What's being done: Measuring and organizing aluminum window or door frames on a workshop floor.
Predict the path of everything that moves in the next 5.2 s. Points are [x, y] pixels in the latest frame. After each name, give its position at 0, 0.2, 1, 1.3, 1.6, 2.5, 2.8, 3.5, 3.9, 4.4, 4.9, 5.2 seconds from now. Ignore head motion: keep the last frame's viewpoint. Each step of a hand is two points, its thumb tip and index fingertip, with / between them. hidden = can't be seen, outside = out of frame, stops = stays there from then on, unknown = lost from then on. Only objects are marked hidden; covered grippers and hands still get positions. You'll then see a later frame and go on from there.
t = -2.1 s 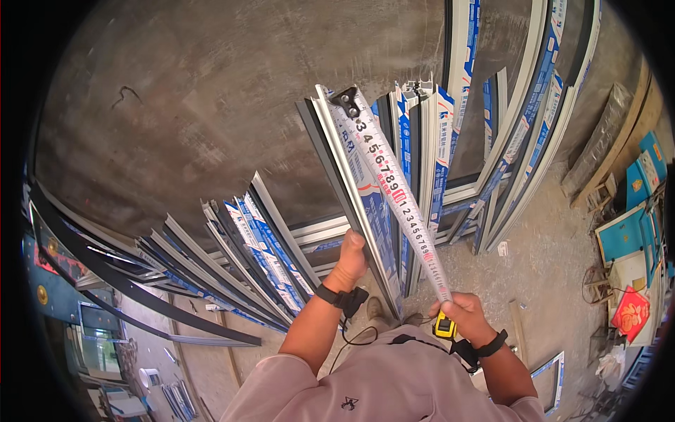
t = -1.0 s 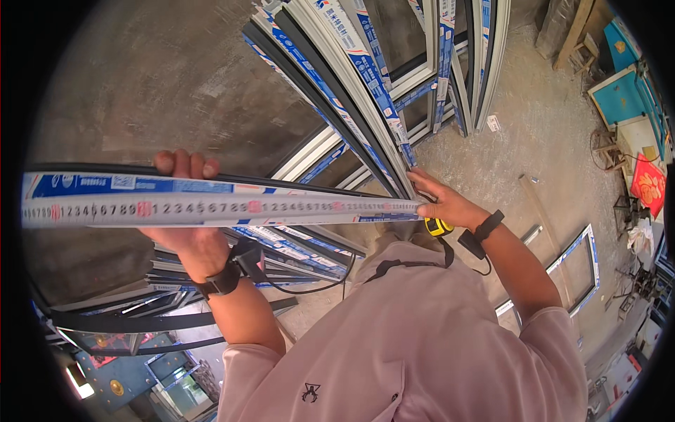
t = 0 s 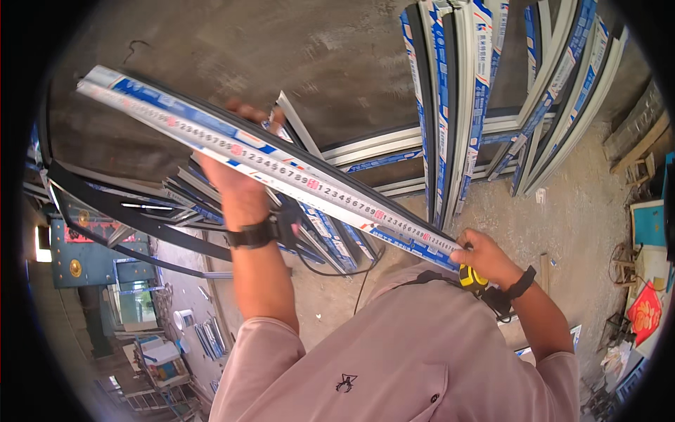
yellow tape measure: [472, 279] [478, 282] [536, 279] [559, 265] [565, 259] [578, 253] [582, 250] [574, 253] [574, 248] [565, 250] [568, 254] [557, 286]
aluminum profile with blue film: [269, 158] [305, 167] [357, 193] [370, 183] [368, 180] [370, 159] [375, 161] [371, 162] [370, 159] [366, 162] [353, 170] [310, 170]
left hand: [198, 122]/[240, 104] [287, 167]/[330, 155] [242, 137]/[274, 136] [184, 139]/[213, 132] [172, 138]/[199, 131] [179, 135]/[191, 130] [162, 144]/[188, 131] [165, 143]/[190, 131] [163, 147]/[186, 134] [159, 144]/[184, 133] [164, 145]/[181, 132] [190, 144]/[215, 119]
right hand: [454, 257]/[460, 252] [460, 263]/[466, 261] [519, 262]/[515, 248] [544, 243]/[543, 224] [552, 235]/[554, 217] [565, 232]/[562, 234] [571, 229]/[566, 233] [562, 230]/[558, 234] [563, 226]/[559, 231] [555, 228]/[551, 230] [559, 236]/[557, 241] [545, 275]/[542, 272]

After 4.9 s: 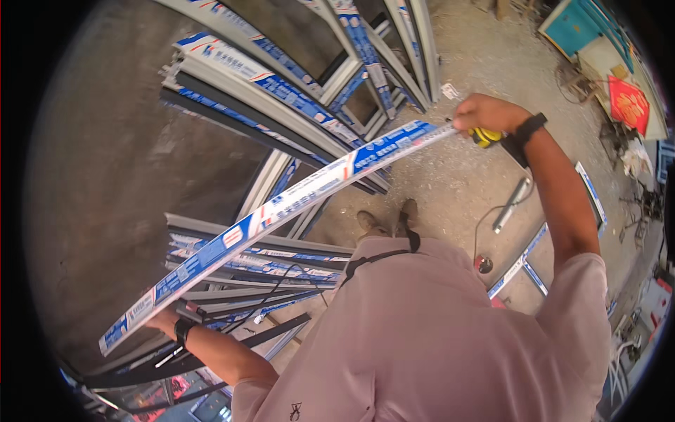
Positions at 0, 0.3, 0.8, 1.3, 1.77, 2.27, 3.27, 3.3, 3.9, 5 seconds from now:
yellow tape measure: [485, 136] [496, 178] [495, 198] [494, 232] [455, 233] [420, 248] [356, 252] [354, 252] [274, 254] [208, 401]
aluminum profile with blue film: [264, 216] [211, 260] [197, 193] [255, 159] [285, 150] [281, 145] [242, 168] stops
aluminum profile with blue film: [269, 242] [269, 242] [269, 242] [269, 242] [269, 242] [269, 242] [212, 243] [214, 242] [240, 244] [213, 407]
left hand: [135, 308]/[137, 290] [138, 303]/[141, 273] [227, 187]/[226, 190] [294, 165]/[288, 173] [309, 156]/[304, 165] [308, 158]/[297, 163] [260, 233]/[246, 245] [262, 231]/[250, 244] [283, 253]/[275, 251] [262, 378]/[257, 348]
right hand: [459, 128]/[463, 134] [472, 178]/[469, 176] [471, 191]/[476, 198] [471, 218]/[477, 227] [432, 219]/[441, 226] [398, 233]/[410, 236] [338, 238]/[349, 243] [335, 239]/[346, 242] [255, 240]/[270, 240] [187, 404]/[205, 401]

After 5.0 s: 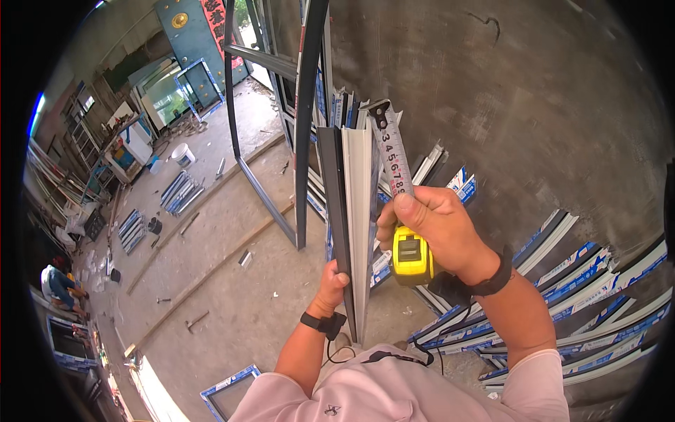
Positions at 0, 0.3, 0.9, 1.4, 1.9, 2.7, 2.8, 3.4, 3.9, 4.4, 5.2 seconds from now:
yellow tape measure: [411, 255] [386, 260] [384, 306] [419, 334] [412, 363] [406, 352] [401, 352] [394, 340] [416, 345] [420, 346] [411, 353]
aluminum profile with blue film: [348, 216] [336, 213] [243, 239] [207, 280] [209, 300] [231, 295] [232, 292] [249, 288] [250, 287] [256, 285] [260, 300]
left hand: [344, 276]/[363, 259] [334, 273]/[356, 256] [201, 239]/[244, 217] [89, 241]/[120, 233] [143, 268]/[164, 260] [238, 301]/[259, 298] [239, 299]/[258, 296] [250, 292]/[265, 285] [240, 291]/[258, 280] [241, 289]/[260, 274] [211, 289]/[234, 273]
right hand: [399, 196]/[386, 228] [373, 202]/[362, 226] [363, 277]/[356, 269] [398, 329]/[391, 311] [389, 355]/[397, 348] [387, 337]/[391, 334] [384, 337]/[387, 334] [372, 323]/[375, 331] [393, 329]/[396, 337] [398, 330]/[402, 338] [390, 339]/[396, 343]

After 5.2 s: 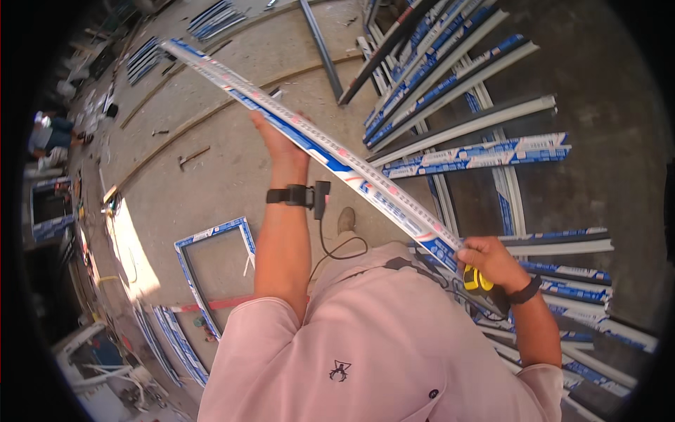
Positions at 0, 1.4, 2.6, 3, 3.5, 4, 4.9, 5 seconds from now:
yellow tape measure: [476, 279] [533, 258] [522, 269] [524, 269] [525, 271] stops
aluminum profile with blue film: [311, 148] [292, 132] [262, 115] [269, 114] [274, 116] stops
left hand: [249, 117]/[287, 104] [127, 119]/[156, 88] [197, 109]/[236, 95] [204, 109]/[242, 95] stops
right hand: [464, 255]/[462, 261] [523, 237]/[525, 243] [512, 251]/[509, 259] [514, 250]/[510, 258] [515, 252]/[511, 260] stops

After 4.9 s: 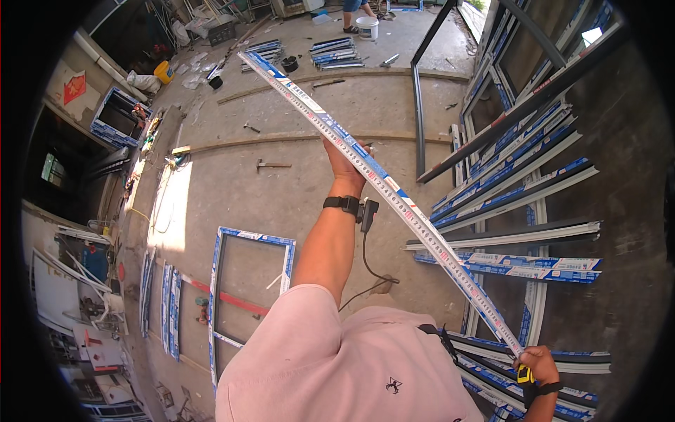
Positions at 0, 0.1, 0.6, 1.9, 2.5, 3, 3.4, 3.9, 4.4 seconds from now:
aluminum profile with blue film: [371, 169] [371, 168] [372, 168] [375, 177] [380, 182] [382, 201] stops
left hand: [318, 135]/[351, 139] [315, 137]/[351, 138] [316, 136]/[352, 135] [312, 134]/[346, 137] [313, 135]/[347, 140] [286, 115]/[329, 122] [281, 113]/[324, 121] stops
right hand: [522, 355]/[517, 362] [522, 355]/[517, 363] [523, 356]/[517, 363] [521, 359]/[516, 365] [518, 366]/[512, 374] [518, 345]/[514, 354] stops

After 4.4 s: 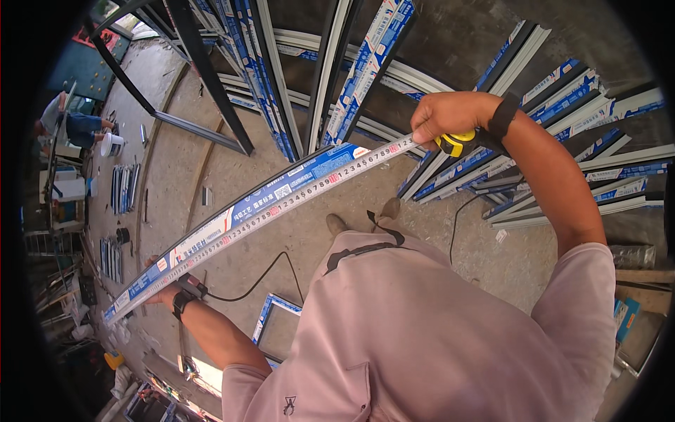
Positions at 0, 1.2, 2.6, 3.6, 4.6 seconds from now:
yellow tape measure: [455, 142] [453, 142] [446, 141] [401, 189] [419, 143]
aluminum profile with blue film: [232, 216] [231, 217] [218, 223] [177, 223] [242, 64]
left hand: [136, 296]/[146, 261] [133, 295]/[143, 261] [134, 301]/[139, 264] [96, 263]/[102, 236] [267, 119]/[252, 100]
right hand: [415, 142]/[429, 149] [416, 141]/[429, 146] [411, 137]/[423, 140] [367, 181]/[371, 178] [402, 125]/[404, 107]

